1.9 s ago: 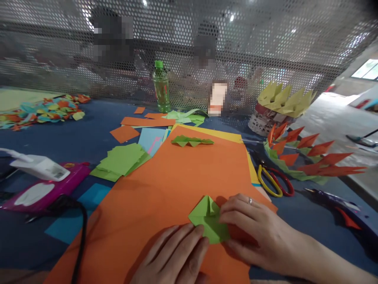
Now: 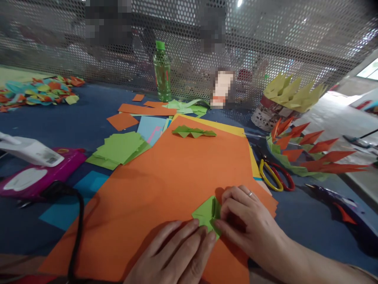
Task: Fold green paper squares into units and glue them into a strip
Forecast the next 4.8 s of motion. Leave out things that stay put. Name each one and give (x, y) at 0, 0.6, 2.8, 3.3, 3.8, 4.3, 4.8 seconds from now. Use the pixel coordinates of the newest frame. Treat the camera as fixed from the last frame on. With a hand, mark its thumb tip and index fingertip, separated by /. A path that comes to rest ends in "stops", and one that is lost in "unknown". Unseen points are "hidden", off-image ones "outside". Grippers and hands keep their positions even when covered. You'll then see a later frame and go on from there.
folded green paper square: (208, 216) (208, 215) (212, 216) (211, 217) (212, 217) (211, 218) (213, 223)
right hand: (219, 218)/(227, 225) (218, 219)/(226, 224) (229, 216)/(230, 211) (225, 225)/(224, 206) (237, 218)/(226, 204) (221, 211)/(218, 201) (225, 207)/(222, 215)

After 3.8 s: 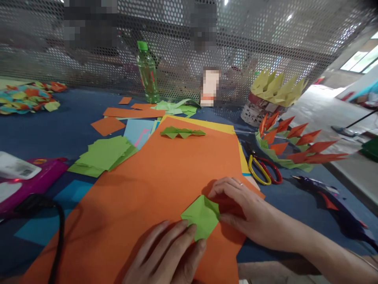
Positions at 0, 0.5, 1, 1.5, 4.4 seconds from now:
folded green paper square: (201, 217) (200, 217) (202, 222) stops
left hand: (195, 270)/(204, 243) (198, 272)/(204, 243) (201, 273)/(203, 245) (204, 275)/(206, 243) unknown
right hand: (226, 215)/(214, 203) (211, 210)/(207, 200) (214, 206)/(211, 213) (211, 227)/(215, 230) (220, 212)/(215, 212)

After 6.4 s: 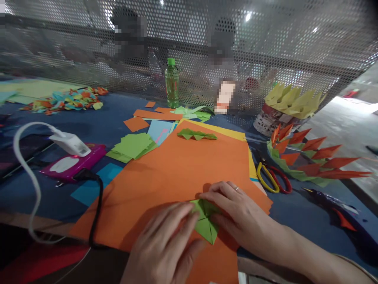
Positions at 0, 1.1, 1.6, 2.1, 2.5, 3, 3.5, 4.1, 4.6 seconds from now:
left hand: (210, 236)/(209, 212) (200, 250)/(206, 234) (202, 260)/(209, 241) (202, 266)/(207, 241) (205, 268)/(209, 246) (204, 270)/(207, 248) (214, 266)/(214, 233) (204, 260)/(212, 238) (205, 262)/(212, 239)
right hand: (217, 213)/(199, 200) (223, 223)/(209, 226) (222, 227)/(215, 234) (223, 226)/(216, 235) (224, 236)/(216, 238) (223, 237)/(220, 240) (221, 238)/(225, 244) (225, 238)/(221, 238) (227, 227)/(215, 228)

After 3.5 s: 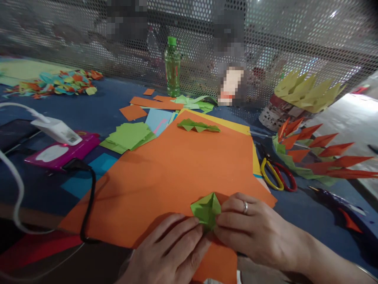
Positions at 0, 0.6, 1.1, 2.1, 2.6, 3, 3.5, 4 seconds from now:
left hand: (213, 265)/(214, 231) (203, 260)/(211, 235) (203, 262)/(211, 236) (203, 261)/(215, 235) (215, 271)/(213, 237) (205, 274)/(210, 239) outside/(206, 244) outside/(208, 240)
right hand: (221, 238)/(225, 242) (226, 238)/(221, 236) (229, 227)/(216, 226) (231, 238)/(221, 233) (225, 246)/(216, 231) (224, 241)/(218, 231) (233, 237)/(220, 229) (233, 211)/(209, 211)

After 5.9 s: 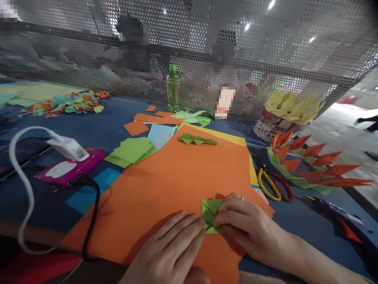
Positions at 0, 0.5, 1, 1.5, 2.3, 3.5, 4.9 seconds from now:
left hand: (202, 263)/(206, 231) (202, 264)/(209, 232) (207, 267)/(210, 233) (206, 274)/(209, 233) (200, 249)/(211, 231) (201, 257)/(207, 233) (207, 260)/(211, 227)
right hand: (222, 224)/(214, 229) (226, 231)/(216, 232) (229, 240)/(215, 232) (230, 241)/(218, 237) (234, 237)/(222, 236) (234, 236)/(223, 236) (227, 221)/(217, 223)

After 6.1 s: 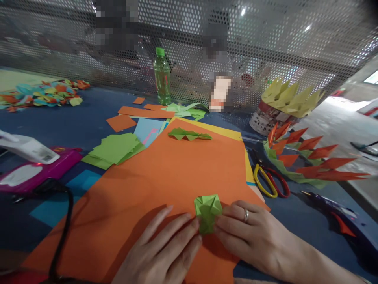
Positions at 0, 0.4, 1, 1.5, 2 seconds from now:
left hand: (195, 278)/(199, 240) (205, 269)/(205, 237) (197, 253)/(207, 233) (200, 274)/(202, 236) (212, 279)/(206, 234)
right hand: (223, 240)/(219, 240) (224, 242)/(217, 240) (233, 241)/(213, 231) (230, 236)/(216, 229) (237, 209)/(209, 209)

